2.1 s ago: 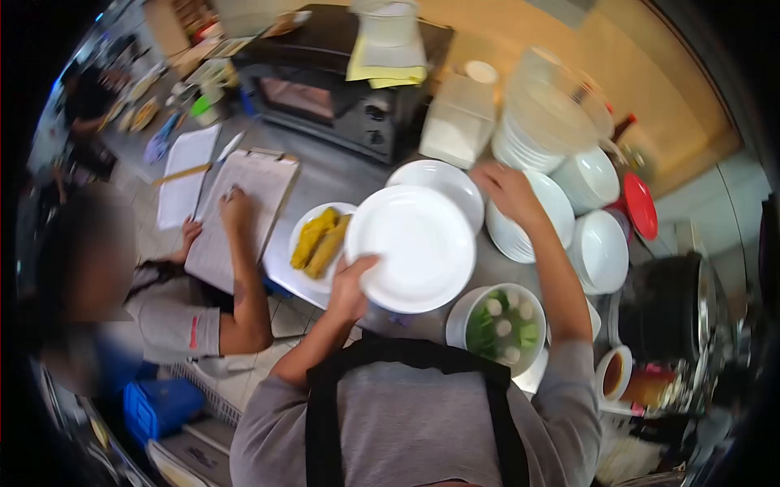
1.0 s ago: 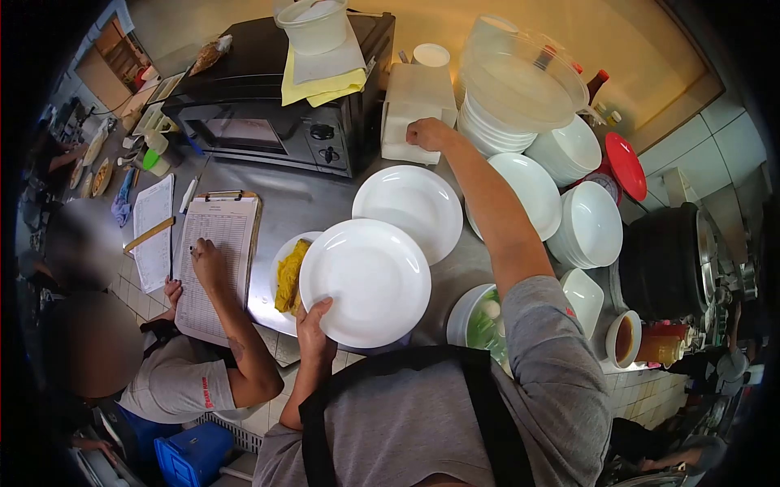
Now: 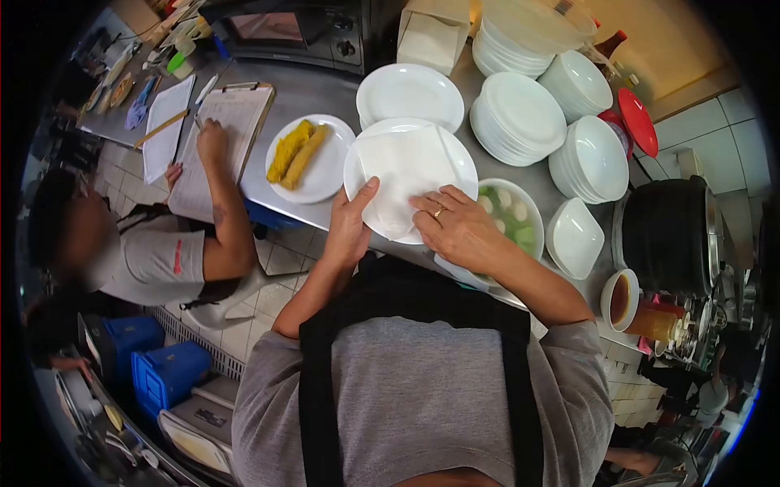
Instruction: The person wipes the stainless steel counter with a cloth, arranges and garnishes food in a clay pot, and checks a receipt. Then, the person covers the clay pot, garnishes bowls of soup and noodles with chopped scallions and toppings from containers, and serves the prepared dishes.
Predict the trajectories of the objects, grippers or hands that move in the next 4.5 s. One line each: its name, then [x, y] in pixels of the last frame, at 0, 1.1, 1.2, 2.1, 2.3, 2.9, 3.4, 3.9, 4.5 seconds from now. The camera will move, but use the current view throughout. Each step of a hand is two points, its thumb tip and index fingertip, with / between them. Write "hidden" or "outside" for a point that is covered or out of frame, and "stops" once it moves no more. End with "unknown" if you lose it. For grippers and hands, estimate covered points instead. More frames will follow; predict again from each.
white round plate: [409, 179] [475, 222] [471, 222] [325, 363] [274, 406] [194, 448] [146, 427] [101, 383] [66, 291]
white paper napkin: [406, 174] [460, 214] [457, 216] [338, 327] [288, 372] [202, 439] [153, 424] [107, 382] [74, 289]
white bowl of meatball soup: [507, 219] [504, 238] [505, 239] [429, 282] [369, 315] [217, 395] [159, 389] [119, 357] [90, 274]
left hand: [374, 180]/[377, 169] [429, 216]/[445, 207] [428, 221]/[444, 209] [315, 351]/[326, 320] [275, 396]/[282, 366] [207, 456]/[204, 438] [159, 439]/[157, 425] [110, 396]/[111, 384] [73, 302]/[76, 292]
right hand: [427, 230]/[425, 219] [546, 235]/[524, 229] [545, 234]/[524, 227] [442, 264]/[430, 249] [362, 307]/[356, 286] [192, 395]/[193, 381] [131, 380]/[135, 372] [99, 346]/[103, 340] [76, 261]/[82, 253]

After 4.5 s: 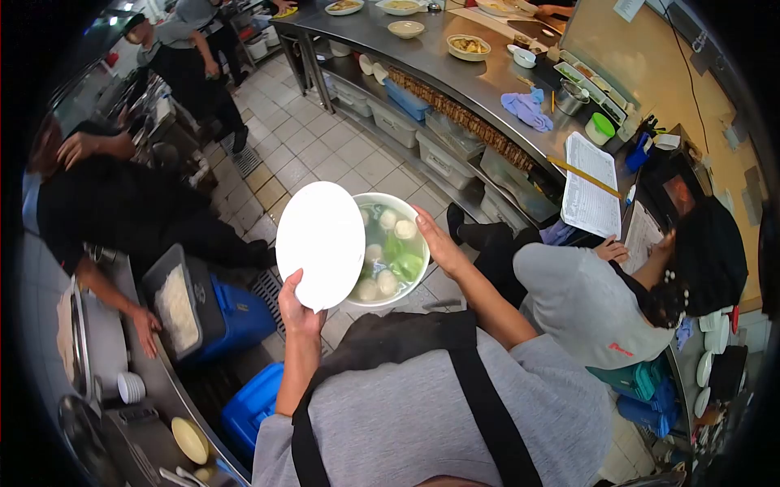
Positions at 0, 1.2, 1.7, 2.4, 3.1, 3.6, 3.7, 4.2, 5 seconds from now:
white round plate: [321, 245] [462, 53] [485, 42] [416, 33] [436, 37] stops
white paper napkin: [319, 247] [457, 67] [488, 60] [415, 47] [439, 52] hidden hidden hidden hidden
white bowl of meatball soup: [385, 250] [486, 93] [517, 92] [502, 83] stops
white underplate with napkin: hidden hidden [488, 97] [471, 58] stops
beige clay pot of food: [468, 47] [468, 47] [468, 47] [468, 50] [463, 44] [466, 41] [462, 45] [461, 61] [434, 31]
left hand: [300, 271]/[311, 253] [440, 61]/[446, 68] [470, 52]/[479, 61] [401, 38]/[403, 47] [435, 45]/[439, 48] [463, 36]/[469, 42] [463, 38]/[469, 45] [470, 43]/[467, 51] [397, 28]/[393, 30]
right hand: [421, 217]/[409, 207] [511, 85]/[508, 89] [534, 80]/[532, 87] [481, 47]/[484, 51] [476, 35]/[477, 37] [472, 17]/[471, 20] [469, 23]/[469, 26] [473, 45]/[472, 45] [536, 33]/[538, 34]

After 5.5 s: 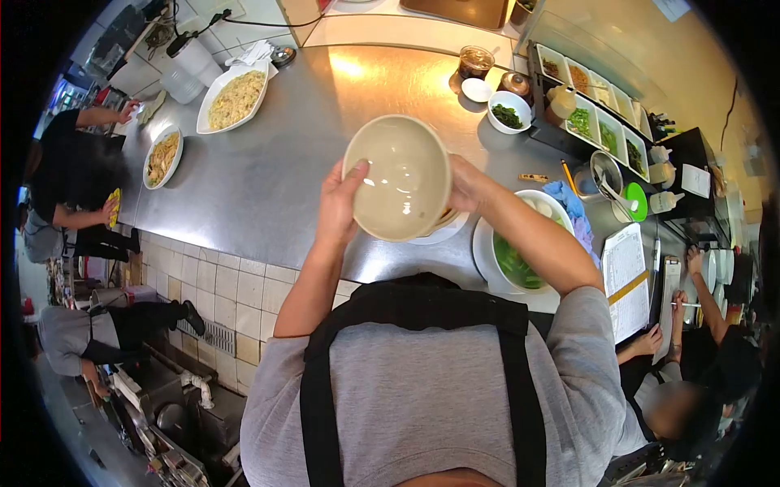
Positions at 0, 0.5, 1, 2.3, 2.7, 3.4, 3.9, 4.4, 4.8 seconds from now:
white bowl of meatball soup: [524, 247] [524, 247] [524, 247] [521, 229] [485, 186] [454, 154] stops
white underplate with napkin: [485, 259] [485, 259] [485, 259] [470, 248] [450, 226] [445, 205] stops
beige clay pot lid: [396, 178] [407, 183] [414, 185] [334, 136] stops
left hand: [361, 161]/[371, 152] [355, 166]/[365, 158] [353, 221]/[355, 212] [317, 183]/[316, 183] [338, 209]/[341, 207] [289, 211]/[291, 208] [276, 201]/[278, 200] stops
right hand: [420, 145]/[396, 156] [427, 169]/[413, 152] [407, 189]/[409, 165] [565, 261]/[552, 252] [535, 218]/[528, 209] [573, 137]/[574, 137] [599, 121]/[598, 124] [605, 137]/[604, 138] [613, 140]/[609, 137]

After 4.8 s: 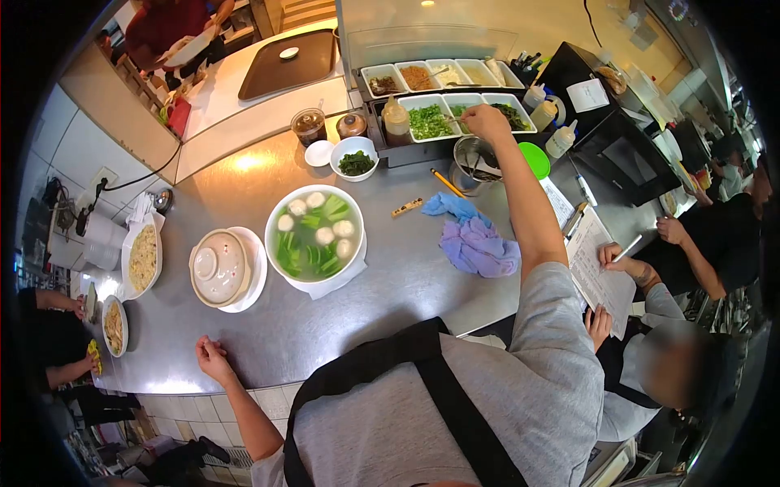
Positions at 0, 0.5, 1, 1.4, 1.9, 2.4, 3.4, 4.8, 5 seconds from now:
metal spoon: [458, 118] [412, 141] [434, 133] [447, 128] [399, 140] [326, 168] hidden hidden hidden
metal condiment spoon: hidden hidden hidden hidden hidden hidden [380, 85] [339, 129] [318, 205]
right hand: [467, 120]/[463, 119] [438, 139]/[434, 138] [457, 123]/[454, 122] [456, 126]/[451, 126] [424, 139]/[417, 138] [363, 169]/[354, 161] [391, 84]/[393, 85] [375, 118]/[365, 120] [345, 201]/[341, 199]

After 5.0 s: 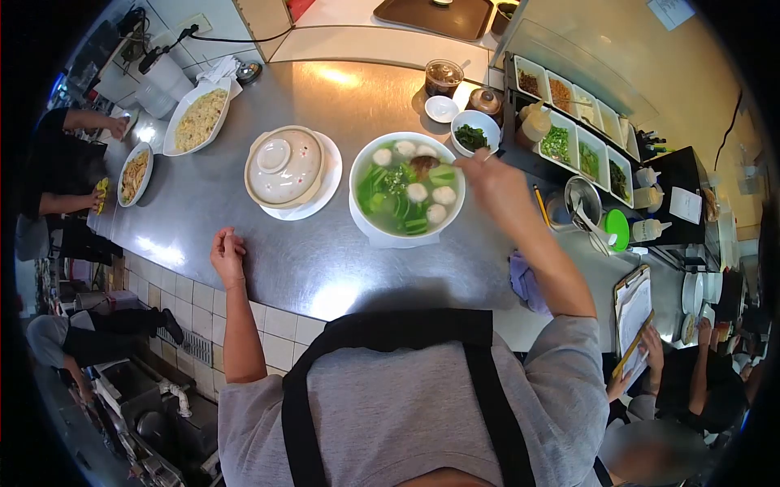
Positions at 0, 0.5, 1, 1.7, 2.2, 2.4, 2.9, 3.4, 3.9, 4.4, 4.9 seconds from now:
white bowl of stir-fried noodles: [134, 174] [134, 174] [134, 174] [134, 174] [134, 174] [134, 174] [134, 174] [134, 174] [134, 174] [134, 176] [141, 190]
metal condiment spoon: [439, 163] [536, 78] [534, 76] [532, 87] [538, 74] [471, 106] hidden hidden hidden hidden hidden
left hand: [229, 231]/[231, 229] [229, 230]/[231, 229] [228, 231]/[232, 229] [228, 231]/[231, 230] [229, 231]/[232, 229] [228, 231]/[231, 228] [228, 235]/[231, 232] [229, 234]/[232, 233] [175, 206]/[173, 198] [131, 198]/[130, 201] [139, 216]/[139, 214]
right hand: [469, 175]/[464, 170] [561, 95]/[556, 90] [550, 81]/[547, 80] [547, 91]/[541, 90] [557, 84]/[551, 82] [510, 124]/[501, 113] [552, 80]/[558, 82] [517, 74]/[523, 96] [421, 275]/[409, 252] [372, 298]/[372, 281] [371, 297]/[373, 283]

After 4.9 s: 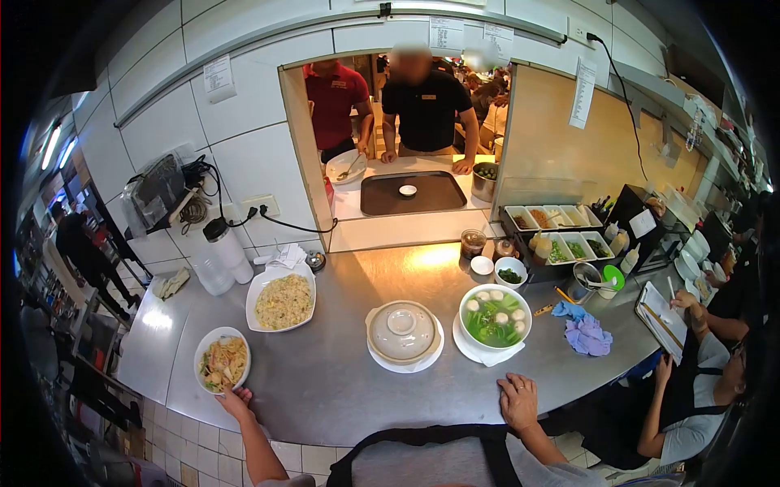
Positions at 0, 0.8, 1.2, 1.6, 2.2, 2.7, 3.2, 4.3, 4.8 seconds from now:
white bowl of stir-fried noodles: [223, 360] [306, 375] [311, 381] [315, 387] [328, 399] [405, 422] [474, 410] [493, 342] [546, 288]
yellow pencil: [565, 296] [565, 296] [565, 296] [565, 296] [565, 296] [565, 296] [565, 312] [580, 299] [580, 299]
left hand: [226, 386]/[222, 385] [286, 411]/[275, 408] [302, 412]/[294, 404] [297, 420]/[303, 416] [303, 423]/[309, 423] [377, 444]/[377, 439] [449, 439]/[445, 435] [476, 368]/[472, 354] [528, 291]/[530, 292]
right hand: [504, 394]/[503, 383] [506, 393]/[504, 381] [507, 393]/[505, 381] [508, 393]/[506, 381] [529, 367]/[536, 354] [565, 329]/[566, 318] [572, 317]/[570, 311] [548, 250]/[545, 249] [564, 257]/[558, 252]

